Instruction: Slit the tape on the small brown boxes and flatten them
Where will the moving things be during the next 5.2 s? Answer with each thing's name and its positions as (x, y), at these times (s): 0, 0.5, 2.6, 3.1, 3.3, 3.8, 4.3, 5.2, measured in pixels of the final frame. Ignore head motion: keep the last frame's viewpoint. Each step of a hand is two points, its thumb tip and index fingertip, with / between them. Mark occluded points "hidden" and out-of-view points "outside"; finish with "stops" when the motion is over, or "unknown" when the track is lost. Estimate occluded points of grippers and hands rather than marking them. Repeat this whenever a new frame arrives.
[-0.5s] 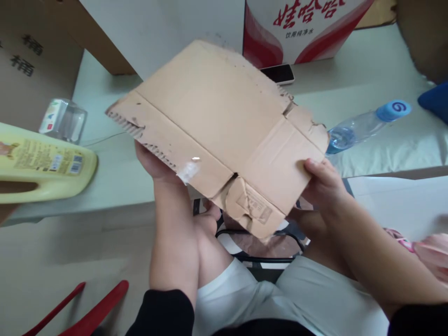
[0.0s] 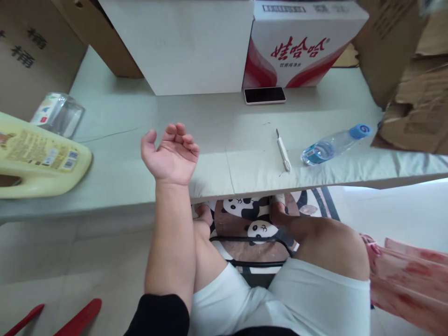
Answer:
small brown cardboard box: (319, 83) (391, 41) hidden (327, 59) (327, 59) hidden hidden hidden
small brown cardboard box: hidden hidden (188, 163) (220, 152) (223, 152) (241, 158) (243, 157) (235, 138)
left hand: (149, 123)/(168, 129) (161, 117)/(179, 125) (120, 139)/(162, 121) (108, 128)/(152, 129) (114, 135)/(155, 139) (191, 122)/(199, 121) (206, 134)/(219, 132) (174, 134)/(181, 128)

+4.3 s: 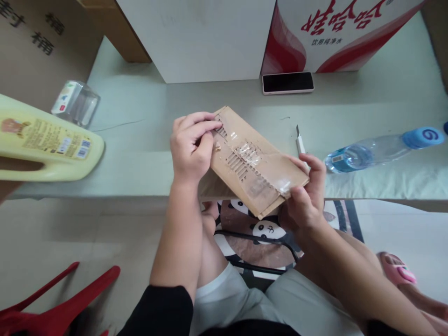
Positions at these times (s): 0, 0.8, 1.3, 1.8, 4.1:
small brown cardboard box: (251, 161) (243, 137) (280, 101) (260, 142) (254, 161)
white utility knife: (300, 144) (300, 144) (300, 144) (300, 144) (361, 219)
left hand: (210, 131)/(224, 130) (176, 129)/(183, 122) (225, 129)/(238, 158) (219, 128)/(212, 118) (215, 131)/(219, 122)

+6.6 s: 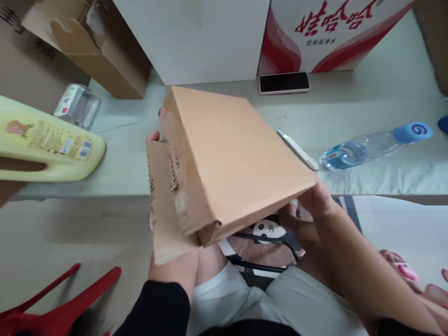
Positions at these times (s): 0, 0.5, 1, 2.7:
small brown cardboard box: (227, 163) (248, 139) (249, 137) (230, 116)
right hand: (311, 185)/(273, 170) (283, 187)/(288, 164) (280, 169)/(292, 153) (305, 158)/(308, 146)

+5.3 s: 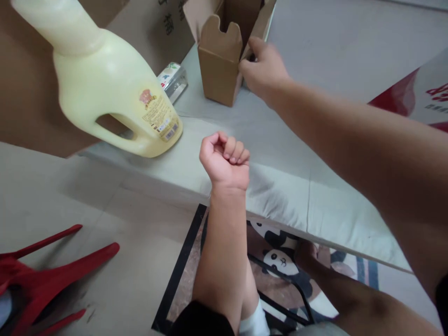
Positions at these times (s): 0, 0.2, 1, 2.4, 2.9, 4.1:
left hand: (217, 134)/(221, 144) (202, 145)/(209, 149) (415, 154)/(386, 160) (301, 146)/(304, 138) (335, 148)/(323, 159) (347, 152)/(330, 134)

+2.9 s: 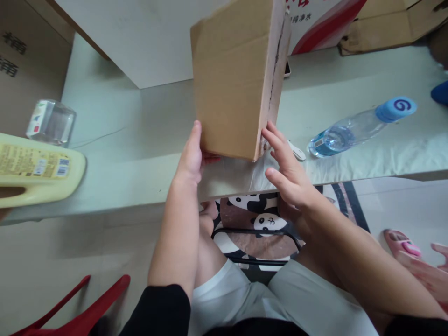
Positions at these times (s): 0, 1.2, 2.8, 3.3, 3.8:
small brown cardboard box: (238, 79) (215, 143) hidden (224, 143) (228, 144)
white utility knife: (297, 151) (297, 151) (319, 200) (299, 202) (308, 205)
left hand: (191, 119)/(213, 129) (175, 125)/(168, 112) unknown
right hand: (263, 173)/(256, 130) (266, 187)/(246, 175) (278, 190)/(279, 190) (276, 190)/(275, 196) (282, 193)/(285, 202)

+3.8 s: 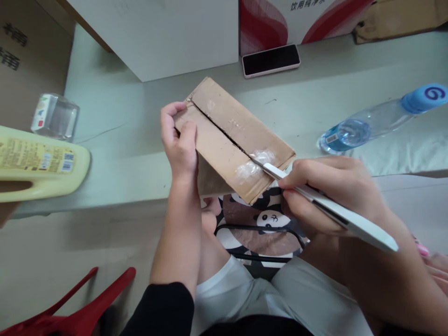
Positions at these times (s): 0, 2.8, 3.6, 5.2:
small brown cardboard box: (234, 138) (233, 128) (261, 103) (212, 104)
left hand: (193, 119)/(184, 108) (125, 105)/(169, 117) (196, 112)/(213, 114) (136, 113)/(158, 108)
right hand: (294, 189)/(298, 199) (273, 183)/(274, 161) (271, 153)/(283, 139) (306, 132)/(334, 100)

